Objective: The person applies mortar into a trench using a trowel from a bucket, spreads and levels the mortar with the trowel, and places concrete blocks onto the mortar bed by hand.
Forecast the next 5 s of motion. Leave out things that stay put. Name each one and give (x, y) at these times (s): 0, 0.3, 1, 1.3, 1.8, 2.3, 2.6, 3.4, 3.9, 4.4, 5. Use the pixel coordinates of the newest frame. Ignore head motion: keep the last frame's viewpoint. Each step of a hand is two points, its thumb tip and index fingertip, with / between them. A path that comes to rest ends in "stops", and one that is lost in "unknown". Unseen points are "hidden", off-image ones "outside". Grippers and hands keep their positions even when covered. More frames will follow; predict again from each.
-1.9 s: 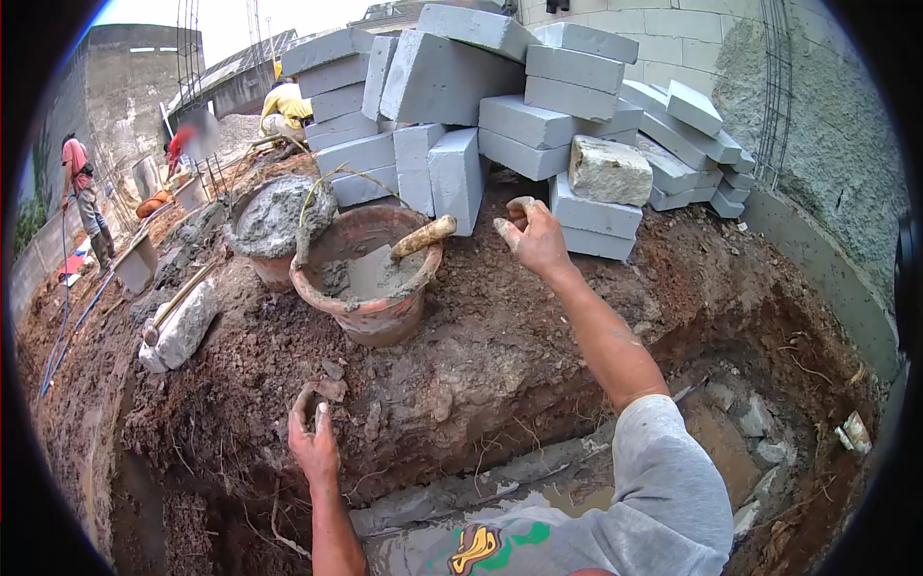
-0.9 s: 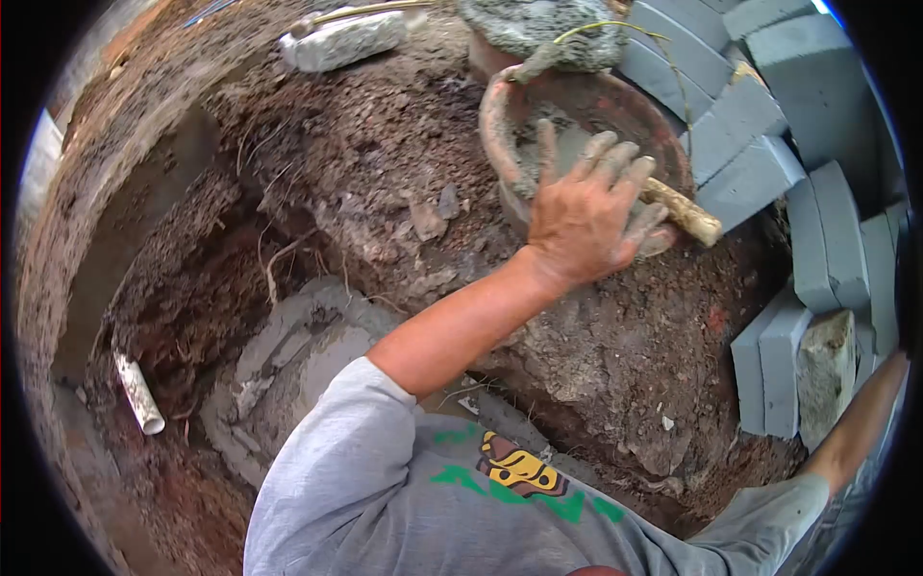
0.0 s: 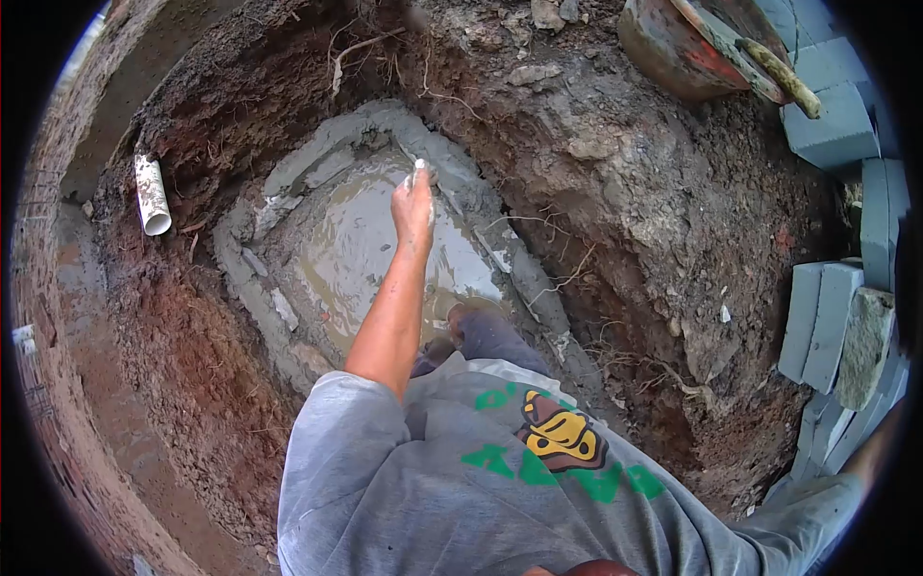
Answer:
light grey concrete block: hidden hidden hidden hidden hidden hidden hidden hidden (748, 529) (386, 234) (392, 143)

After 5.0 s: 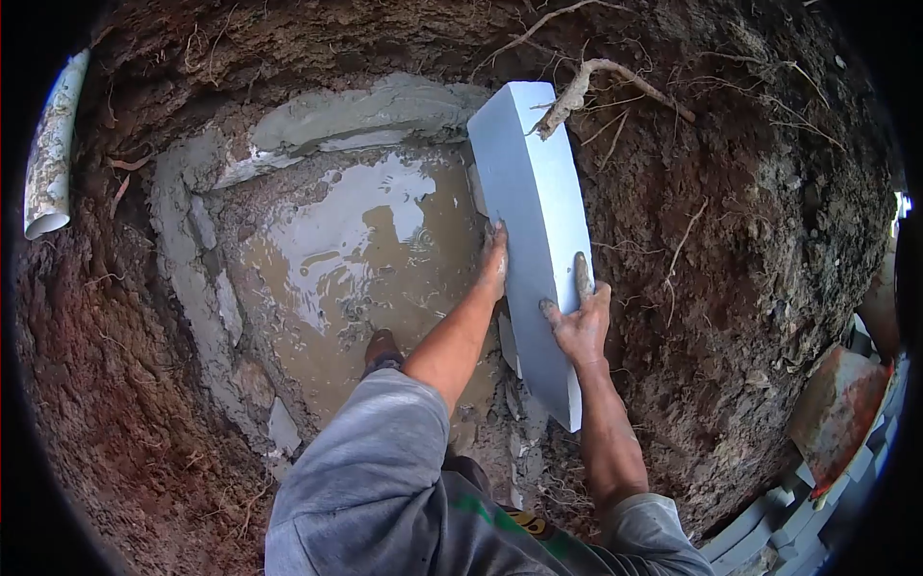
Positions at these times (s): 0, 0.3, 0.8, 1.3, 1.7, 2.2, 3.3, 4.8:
light grey concrete block: (532, 242) (538, 196) (535, 190) (543, 214) (545, 211) (548, 189) (550, 190) (552, 196)
left hand: (499, 223)/(504, 227) (510, 178)/(502, 185) (511, 175)/(498, 178) (536, 192)/(508, 191) (569, 209)/(515, 192) (565, 208)/(520, 193) (567, 207)/(521, 188) (574, 231)/(531, 210)
right hand: (552, 309)/(583, 260) (547, 249)/(578, 204) (543, 236)/(571, 195) (551, 303)/(592, 262) (557, 329)/(589, 282) (558, 326)/(589, 282) (557, 317)/(590, 273) (560, 325)/(592, 279)

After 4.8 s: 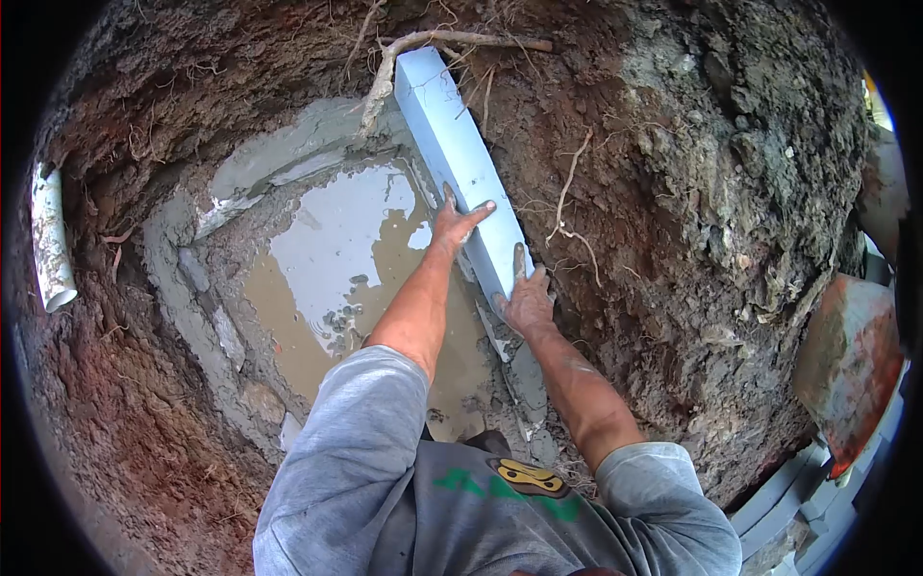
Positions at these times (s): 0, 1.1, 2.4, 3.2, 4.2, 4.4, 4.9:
left hand: (490, 206)/(453, 194) (695, 460)/(659, 447) unknown

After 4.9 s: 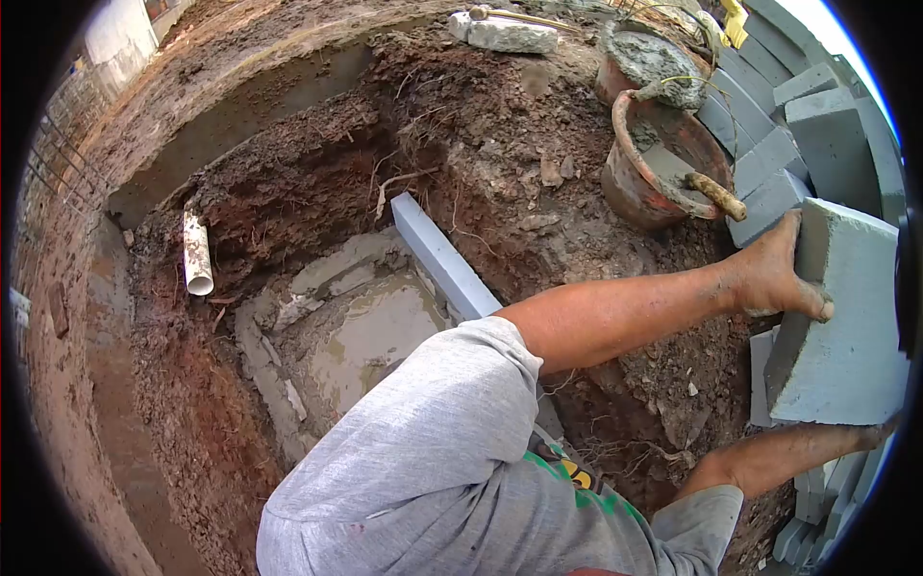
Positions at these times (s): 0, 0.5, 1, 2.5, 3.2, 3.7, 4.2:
light grey concrete block: (842, 317) (430, 139) (327, 287) (330, 247) (315, 235) stops
left hand: (823, 311)/(808, 225) (332, 83)/(397, 73) (311, 306)/(338, 305) (302, 271)/(318, 271) (277, 269)/(261, 264) (274, 277)/(269, 256) (272, 279)/(266, 257)

